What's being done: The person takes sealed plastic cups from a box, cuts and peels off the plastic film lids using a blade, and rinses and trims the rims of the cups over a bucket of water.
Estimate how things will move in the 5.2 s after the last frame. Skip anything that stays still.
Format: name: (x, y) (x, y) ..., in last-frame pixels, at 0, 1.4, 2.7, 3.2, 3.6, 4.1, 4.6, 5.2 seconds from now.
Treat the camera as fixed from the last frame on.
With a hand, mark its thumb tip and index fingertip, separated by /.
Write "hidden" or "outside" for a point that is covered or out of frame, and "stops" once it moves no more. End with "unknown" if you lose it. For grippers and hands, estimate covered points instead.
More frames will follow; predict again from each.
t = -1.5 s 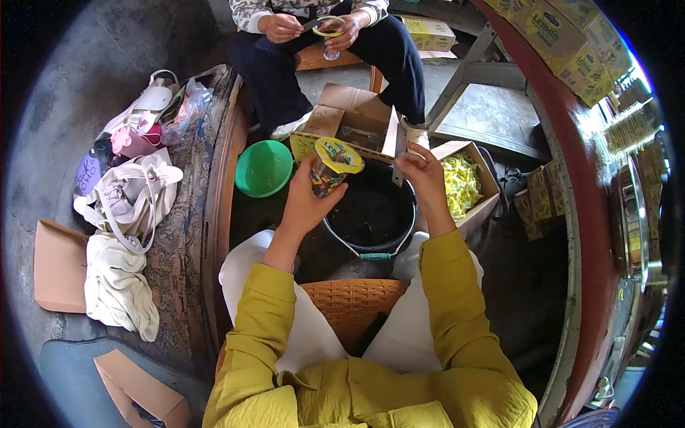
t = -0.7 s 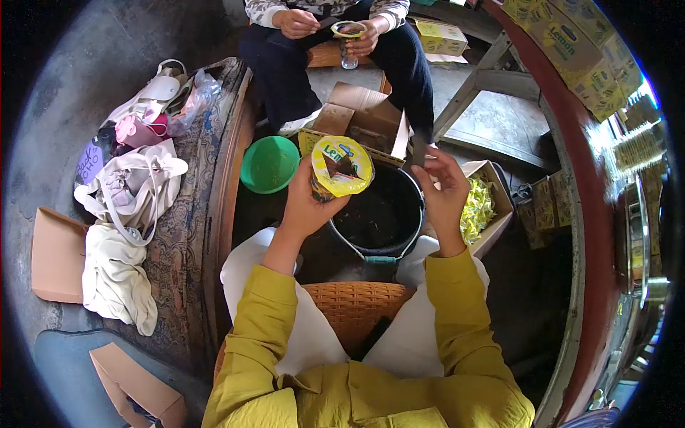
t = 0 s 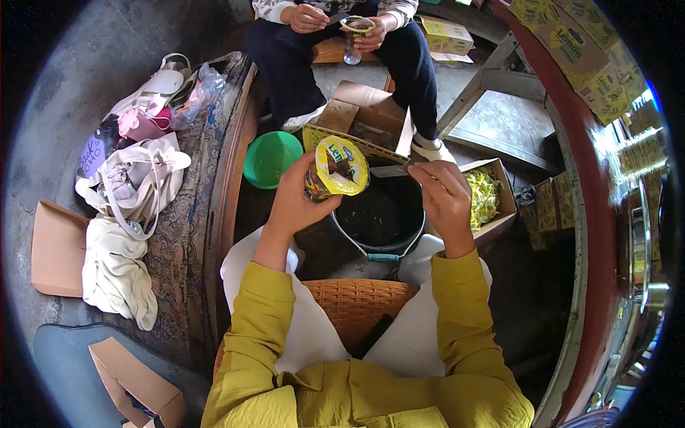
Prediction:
clear printed plastic cup with yellow rim: (331, 174) (353, 186) (356, 189) (359, 197) (359, 196) (357, 211) (363, 223) (362, 200)
yellow plastic film lid: (342, 165) (367, 174) (370, 177) (373, 184) (373, 183) (374, 187) (384, 196) (380, 177)
left hand: (337, 194)/(324, 155) (362, 205)/(350, 165) (362, 209)/(352, 168) (366, 224)/(362, 182) (364, 223)/(361, 184) (363, 230)/(372, 199) (361, 232)/(391, 221) (361, 204)/(368, 181)
right hand: (424, 180)/(415, 168) (407, 181)/(399, 155) (404, 182)/(399, 155) (400, 184)/(399, 159) (400, 184)/(400, 159) (402, 189)/(400, 161) (403, 187)/(404, 159) (414, 179)/(413, 151)

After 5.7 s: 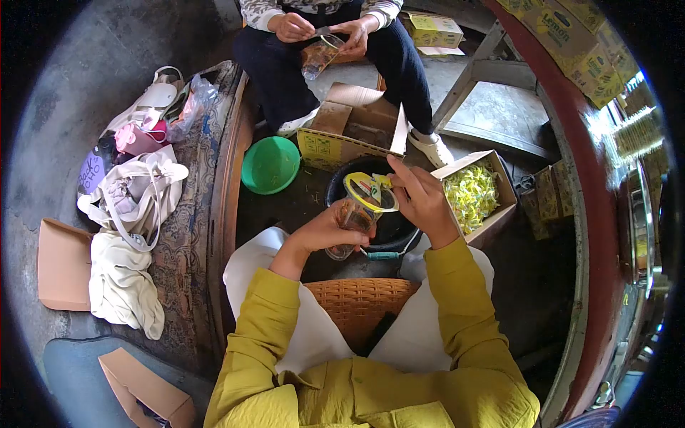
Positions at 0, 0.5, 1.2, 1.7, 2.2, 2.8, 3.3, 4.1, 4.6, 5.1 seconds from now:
clear printed plastic cup with yellow rim: (356, 216) (361, 226) (356, 203) (359, 219) (362, 224) (358, 221) (384, 206) (375, 198) (354, 193) (360, 193)
flat metal blade: hidden hidden hidden hidden hidden hidden hidden (435, 128) (366, 133) (413, 118)
yellow plastic film lid: (374, 190) (384, 194) (388, 183) (383, 189) (386, 192) (433, 161) hidden hidden hidden hidden
small strip of lid film: hidden hidden hidden hidden hidden (383, 200) (404, 187) (387, 173) (362, 172) (417, 145)
left hand: (366, 242)/(375, 215) (350, 240)/(390, 236) (365, 223)/(365, 183) (369, 237)/(372, 226) (354, 234)/(388, 229) (350, 239)/(384, 226) (380, 221)/(403, 207) (385, 219)/(387, 179) (364, 221)/(366, 182) (367, 222)/(369, 184)
right hand: (396, 181)/(390, 156) (399, 188)/(387, 169) (406, 188)/(396, 177) (397, 192)/(388, 183) (398, 188)/(391, 183) (438, 158)/(437, 150) (491, 181)/(487, 175) (448, 155)/(456, 137) (384, 159)/(380, 154) (423, 137)/(424, 135)

